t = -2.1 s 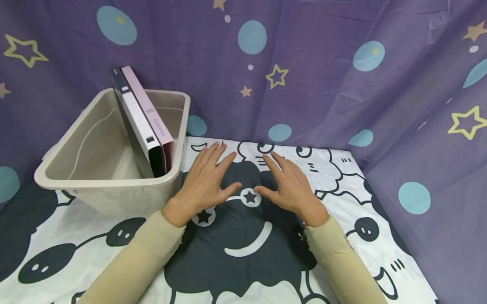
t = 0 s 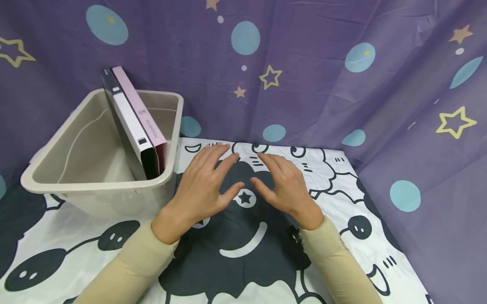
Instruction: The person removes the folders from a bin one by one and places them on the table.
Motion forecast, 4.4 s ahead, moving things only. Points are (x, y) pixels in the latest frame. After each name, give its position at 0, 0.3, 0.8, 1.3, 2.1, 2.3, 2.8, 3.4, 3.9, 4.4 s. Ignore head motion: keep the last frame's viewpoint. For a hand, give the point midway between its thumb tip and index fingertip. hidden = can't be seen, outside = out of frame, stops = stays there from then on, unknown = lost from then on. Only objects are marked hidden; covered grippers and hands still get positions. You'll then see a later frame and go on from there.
left hand: (234, 171) (235, 172) (229, 170) (220, 169) (204, 162) (199, 161) (182, 156) (156, 154) (121, 151) (99, 144)
right hand: (250, 167) (252, 165) (249, 162) (244, 159) (234, 152) (231, 151) (223, 148) (213, 145) (206, 142) (199, 139)

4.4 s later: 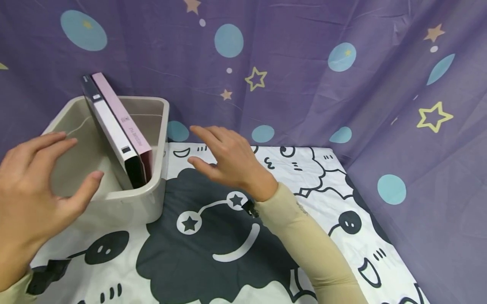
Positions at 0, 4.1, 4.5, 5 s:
left hand: (77, 154) (30, 167) stops
right hand: (185, 144) (123, 139) (119, 139) (115, 138)

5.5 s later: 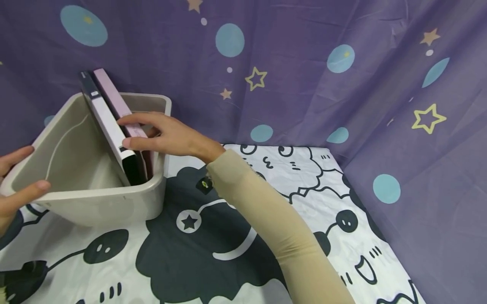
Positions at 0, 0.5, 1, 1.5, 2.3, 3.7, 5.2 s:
pink folder: (124, 114) (125, 115) (129, 116) (131, 117) (134, 122) (142, 124) (147, 123)
right hand: (119, 134) (122, 133) (127, 130) (131, 130) (138, 133) (141, 123) (150, 113)

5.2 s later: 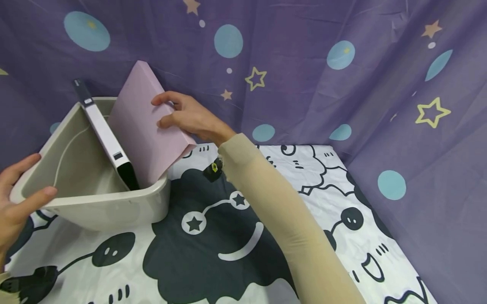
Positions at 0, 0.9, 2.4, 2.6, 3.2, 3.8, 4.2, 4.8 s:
pink folder: (148, 126) (151, 123) (157, 119) (158, 119) (164, 117) (171, 118) (174, 118) (180, 119)
right hand: (151, 116) (158, 112) (175, 106) (177, 105) (186, 104) (195, 105) (199, 104) (208, 105)

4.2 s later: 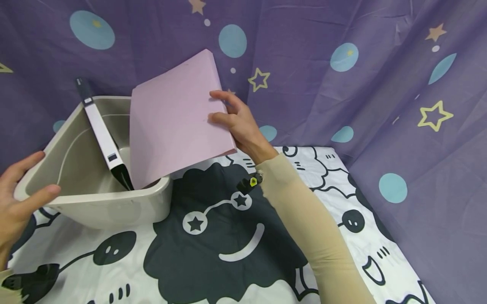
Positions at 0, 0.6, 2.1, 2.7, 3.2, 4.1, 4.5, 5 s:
pink folder: (178, 119) (184, 119) (202, 125) (209, 130) (214, 136) (229, 140) (231, 144) (231, 152)
right hand: (204, 105) (213, 106) (238, 115) (248, 121) (253, 127) (268, 134) (269, 139) (267, 147)

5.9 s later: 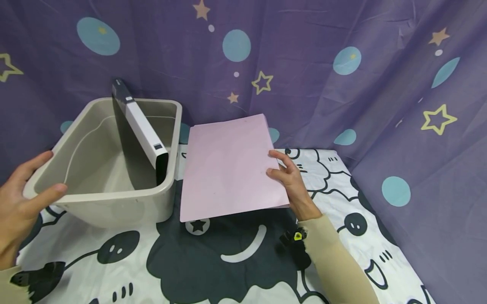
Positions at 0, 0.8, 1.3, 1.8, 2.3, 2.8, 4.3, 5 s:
pink folder: (231, 168) (226, 174) (222, 179) (220, 181) (218, 185) (218, 187) stops
right hand: (263, 161) (255, 167) (249, 171) (245, 174) (242, 177) (242, 180) (244, 187) (244, 190)

